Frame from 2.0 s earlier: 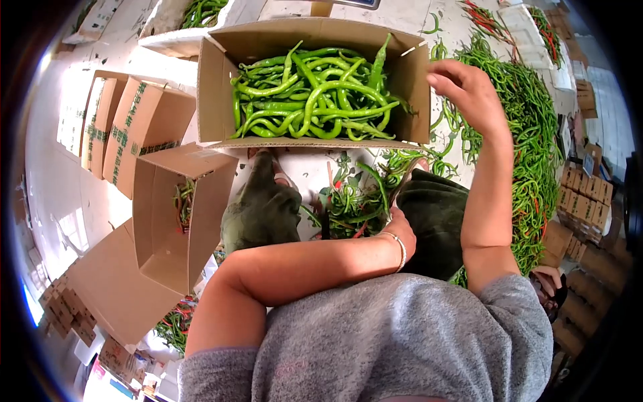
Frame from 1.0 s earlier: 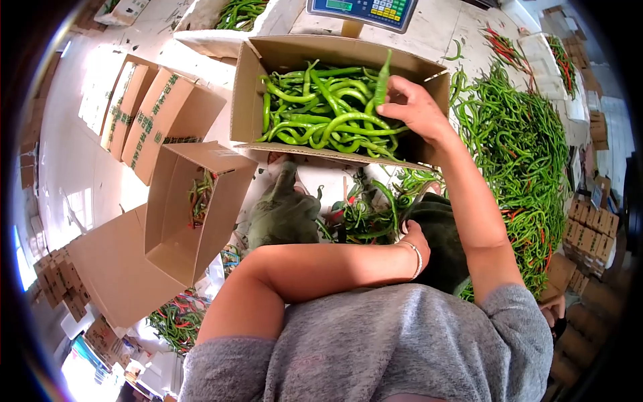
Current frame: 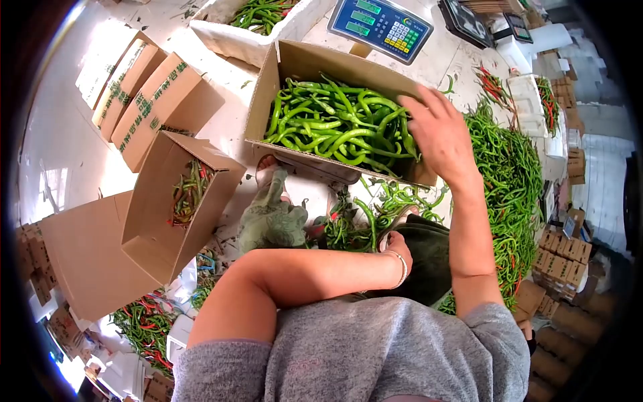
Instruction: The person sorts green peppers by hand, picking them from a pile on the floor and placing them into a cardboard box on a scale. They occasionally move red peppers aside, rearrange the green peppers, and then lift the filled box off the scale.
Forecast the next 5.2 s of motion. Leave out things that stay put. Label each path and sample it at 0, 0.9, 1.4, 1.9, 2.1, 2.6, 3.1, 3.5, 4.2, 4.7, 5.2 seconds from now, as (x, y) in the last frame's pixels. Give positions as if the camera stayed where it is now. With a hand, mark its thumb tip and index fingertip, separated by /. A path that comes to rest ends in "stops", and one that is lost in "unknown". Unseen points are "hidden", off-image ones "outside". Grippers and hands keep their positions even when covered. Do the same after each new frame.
long red and olive pepper: hidden hidden hidden (423, 157) (423, 169) (438, 161) (500, 229) (489, 282) (433, 320) (102, 262) hidden
curved green pepper: hidden hidden hidden (419, 166) (433, 169) (438, 176) (491, 229) (492, 287) (450, 333) (503, 302) (476, 218)
left hand: (383, 275)/(389, 264) (391, 265)/(390, 258) (402, 257)/(411, 244) (400, 241)/(410, 226) (395, 239)/(407, 224) (426, 224)/(429, 214) (508, 238)/(515, 215) (476, 308)/(492, 295) (437, 339)/(443, 328) (121, 303)/(115, 286) (193, 288)/(180, 267)
right hand: (410, 137)/(393, 108) (391, 173)/(372, 141) (454, 184)/(454, 184) (425, 173)/(425, 173) (428, 171)/(430, 172) (435, 189)/(433, 188) (486, 254)/(491, 246) (486, 306)/(490, 298) (439, 345)/(424, 340) (495, 316)/(484, 300) (505, 246)/(488, 221)

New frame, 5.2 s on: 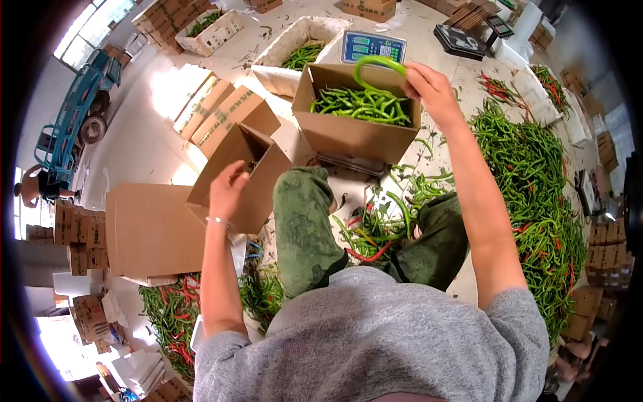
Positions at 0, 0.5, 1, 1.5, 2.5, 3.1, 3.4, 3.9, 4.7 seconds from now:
large bunch of green peppers: hidden hidden hidden (470, 146) (480, 160) (460, 160) (462, 159) (485, 157) (442, 169)
left hand: (244, 175)/(240, 163) (331, 163)/(332, 150) (418, 206)/(427, 200) (413, 184)/(424, 178) (417, 185)/(428, 178) unknown
right hand: (409, 72)/(398, 71) (454, 129)/(453, 127) (468, 208)/(468, 210) (470, 166)/(479, 150) (479, 159)/(481, 164) (454, 175)/(463, 167) (462, 171)/(466, 166) (477, 166)/(479, 165) (453, 180)/(457, 175)

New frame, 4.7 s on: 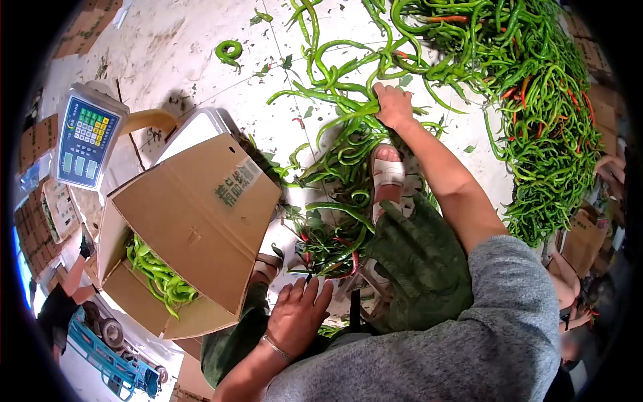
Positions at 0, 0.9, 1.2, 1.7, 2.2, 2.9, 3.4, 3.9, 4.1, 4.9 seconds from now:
large bunch of green peppers: (347, 100) (341, 105) (337, 111) (339, 102) (421, 125) (139, 372) (149, 312) (149, 312) (149, 311) (152, 277)
left hand: (327, 316)/(333, 285) (327, 315)/(333, 285) (327, 315)/(333, 285) (325, 319)/(330, 289) (327, 341)/(335, 327) (326, 367)/(332, 356) (333, 364)/(335, 355) (340, 353)/(344, 342) (339, 350)/(345, 334) (332, 360)/(333, 349)
right hand: (376, 110)/(378, 94) (368, 122)/(373, 100) (355, 129)/(368, 100) (365, 120)/(373, 101) (463, 175)/(491, 140) outside (139, 358)/(116, 332) (186, 379)/(162, 364) (182, 375)/(161, 361) (157, 332)/(140, 330)

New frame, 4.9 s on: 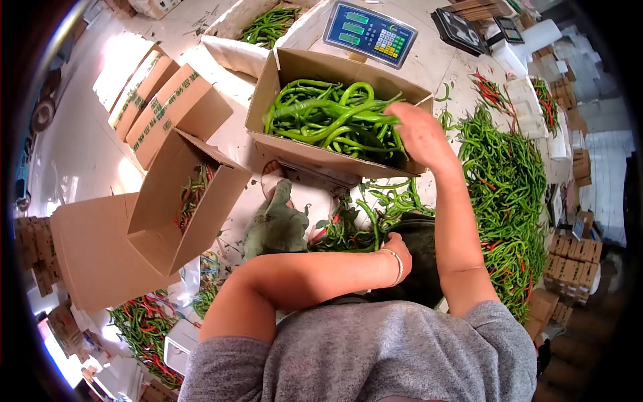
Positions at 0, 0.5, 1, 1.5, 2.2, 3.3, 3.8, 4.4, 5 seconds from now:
large bunch of green peppers: (337, 111) (335, 105) (516, 59) (456, 192) hidden hidden hidden hidden hidden
long thick green pepper: (414, 185) (414, 185) (414, 185) (414, 185) (415, 174) (493, 237) (468, 324) (459, 355) (459, 346)
left hand: (386, 273)/(389, 265) (388, 270)/(391, 263) (392, 265)/(391, 261) (391, 264)/(392, 260) (403, 257)/(408, 249) (511, 237)/(523, 190) (468, 368)/(502, 351) outside (469, 393)/(472, 389)
right hand: (402, 128)/(391, 113) (381, 119)/(380, 105) (504, 106)/(502, 105) (460, 216)/(464, 213) (422, 209)/(423, 201) (513, 252)/(507, 238) (504, 295)/(496, 281) (494, 327)/(490, 312) (493, 333)/(487, 323)

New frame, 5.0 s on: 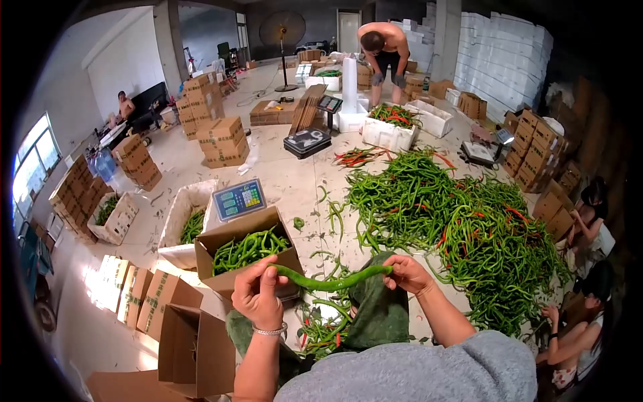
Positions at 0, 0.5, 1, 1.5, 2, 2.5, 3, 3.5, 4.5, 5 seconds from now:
long thick green pepper: (330, 284) (324, 278) (356, 209) (386, 264) hidden hidden hidden hidden hidden hidden
small handful of green peppers: hidden hidden hidden hidden hidden hidden hidden (323, 244) (349, 265) (381, 271)
left hand: (268, 268)/(262, 264) (269, 264)/(258, 254) (246, 278)/(244, 271) (245, 308)/(241, 301) (241, 296)/(236, 293) (244, 290)/(241, 290) (249, 285)/(246, 287) (256, 282)/(253, 282) (263, 279)/(260, 282) (267, 278)/(263, 279)
right hand: (397, 265)/(385, 267) (391, 266)/(382, 265) (410, 225)/(404, 222) (402, 253)/(402, 260) (377, 256)/(380, 252) (352, 285)/(343, 279) (332, 273)/(330, 273) (333, 250)/(330, 248) (362, 270)/(359, 270) (391, 277)/(392, 272)

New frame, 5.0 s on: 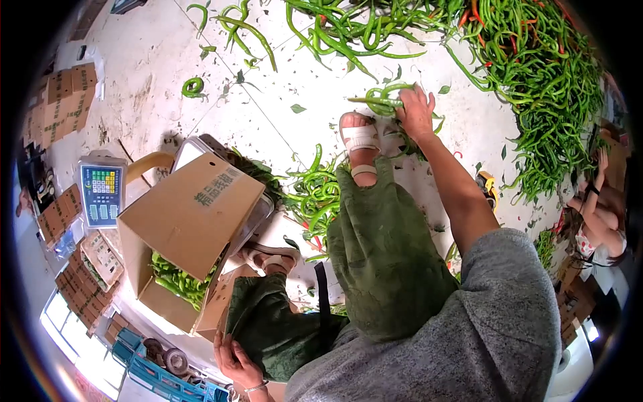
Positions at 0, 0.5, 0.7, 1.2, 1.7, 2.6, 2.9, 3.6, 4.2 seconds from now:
small handful of green peppers: (380, 100) (367, 98) (383, 125) hidden hidden hidden hidden hidden hidden
left hand: (234, 344)/(229, 336) (236, 350)/(231, 342) (236, 356)/(231, 348) (253, 384)/(247, 379) (365, 318)/(356, 297) unknown
right hand: (403, 109)/(402, 101) (367, 113)/(374, 112) (383, 145)/(386, 141) (474, 73)/(492, 45) (376, 352)/(366, 332) (392, 356)/(386, 332) (397, 354)/(391, 332) (395, 346)/(392, 324) outside

